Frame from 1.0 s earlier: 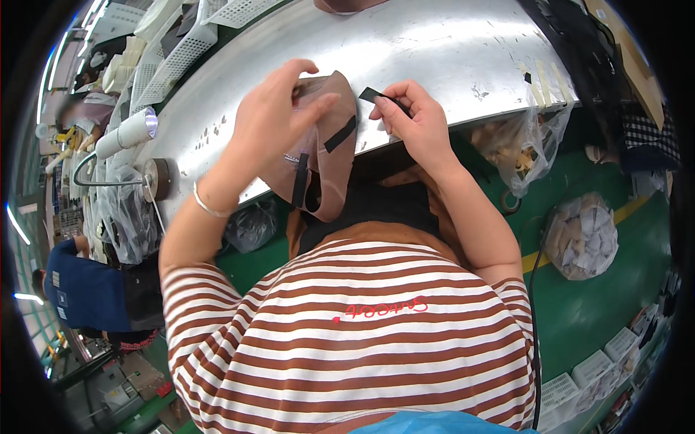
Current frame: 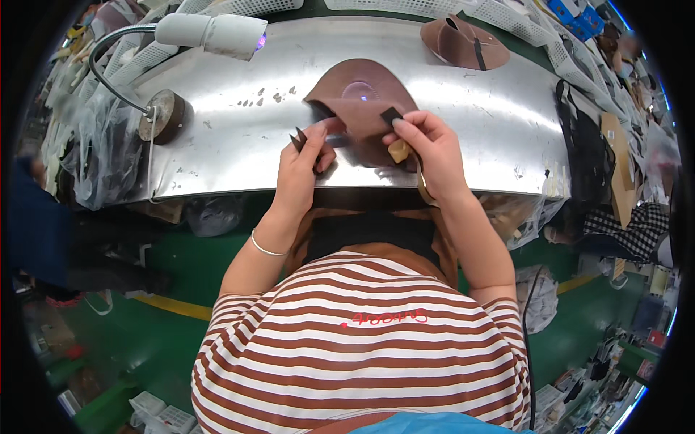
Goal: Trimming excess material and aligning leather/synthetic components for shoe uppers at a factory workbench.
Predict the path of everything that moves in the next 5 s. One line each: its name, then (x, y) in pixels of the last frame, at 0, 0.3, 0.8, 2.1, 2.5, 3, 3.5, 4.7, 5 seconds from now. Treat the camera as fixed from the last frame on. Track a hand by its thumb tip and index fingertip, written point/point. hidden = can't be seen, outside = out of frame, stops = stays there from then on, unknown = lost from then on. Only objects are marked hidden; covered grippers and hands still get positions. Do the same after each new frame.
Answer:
brown shoe upper: (361, 109) (379, 107) (347, 85) (304, 113) (306, 110) (311, 108) (314, 107) (309, 98) (318, 99)
black tape strip with tan paper backing: (395, 122) (410, 113) (398, 110) (346, 146) (345, 146) (348, 146) (366, 139) (371, 130) (376, 127)
black thread snips: (303, 145) (345, 89) (343, 68) (295, 147) (296, 149) (293, 146) (292, 136) (313, 124) (319, 121)
left hand: (322, 129)/(342, 131) (375, 86)/(378, 90) (372, 66)/(368, 79) (314, 136)/(326, 152) (315, 137)/(326, 154) (323, 140)/(321, 156) (323, 131)/(317, 147) (343, 121)/(338, 130) (347, 116)/(340, 125)
right hand: (400, 122)/(398, 120) (414, 118)/(415, 117) (402, 113)/(399, 114) (346, 145)/(347, 148) (345, 145)/(349, 151) (365, 148)/(362, 152) (405, 148)/(411, 151) (384, 142)/(387, 129) (388, 136)/(393, 135)

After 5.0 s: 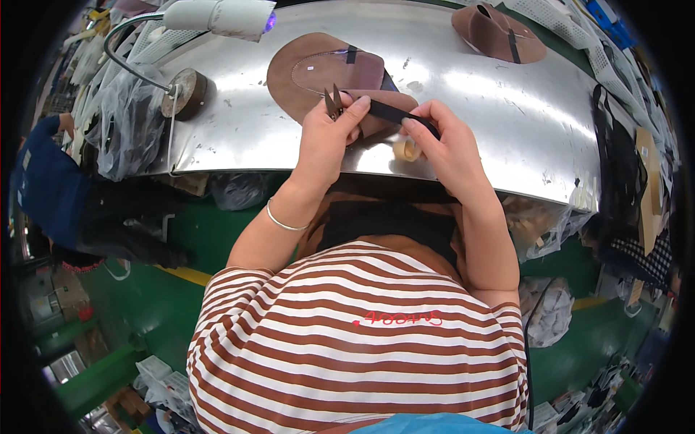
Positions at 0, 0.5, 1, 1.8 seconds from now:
left hand: (364, 101)/(357, 111) (360, 98)/(355, 109) (378, 107)/(374, 102) (378, 107)/(379, 100)
right hand: (407, 126)/(414, 124) (399, 119)/(412, 122) (399, 129)/(407, 129) (409, 118)/(431, 123)

